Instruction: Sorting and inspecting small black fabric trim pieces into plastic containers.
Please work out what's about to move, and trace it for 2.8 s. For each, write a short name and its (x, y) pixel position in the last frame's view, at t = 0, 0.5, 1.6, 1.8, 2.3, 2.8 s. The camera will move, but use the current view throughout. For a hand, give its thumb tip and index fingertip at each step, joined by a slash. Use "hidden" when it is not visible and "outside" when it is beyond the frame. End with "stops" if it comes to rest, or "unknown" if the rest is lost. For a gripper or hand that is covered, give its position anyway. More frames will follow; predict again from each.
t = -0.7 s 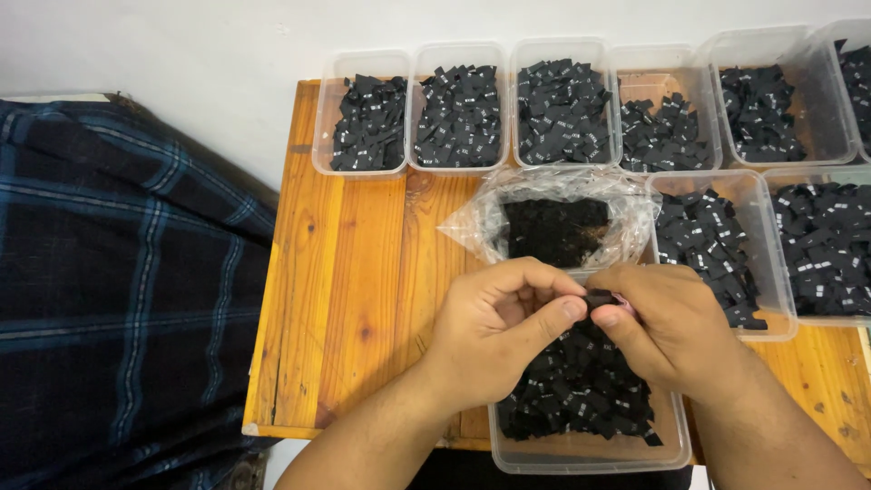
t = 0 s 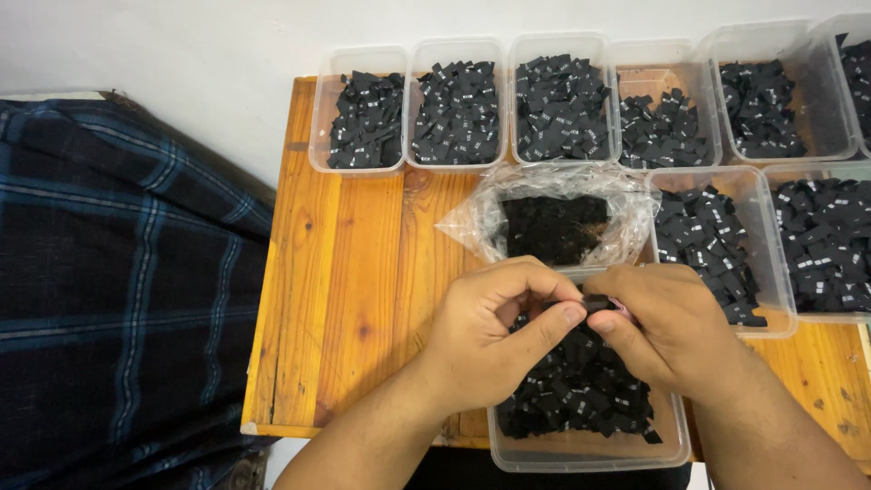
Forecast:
small black fabric label: (584, 304) (585, 302) (561, 277) (563, 279) (568, 285) (569, 286)
left hand: (577, 308)/(579, 308) (577, 306)/(579, 305) (560, 284)/(564, 273) (561, 286)/(566, 277) (565, 291)/(570, 280) (566, 291)/(572, 282)
right hand: (598, 318)/(587, 302) (602, 310)/(589, 303) (589, 301)/(576, 280) (592, 304)/(576, 282) stops

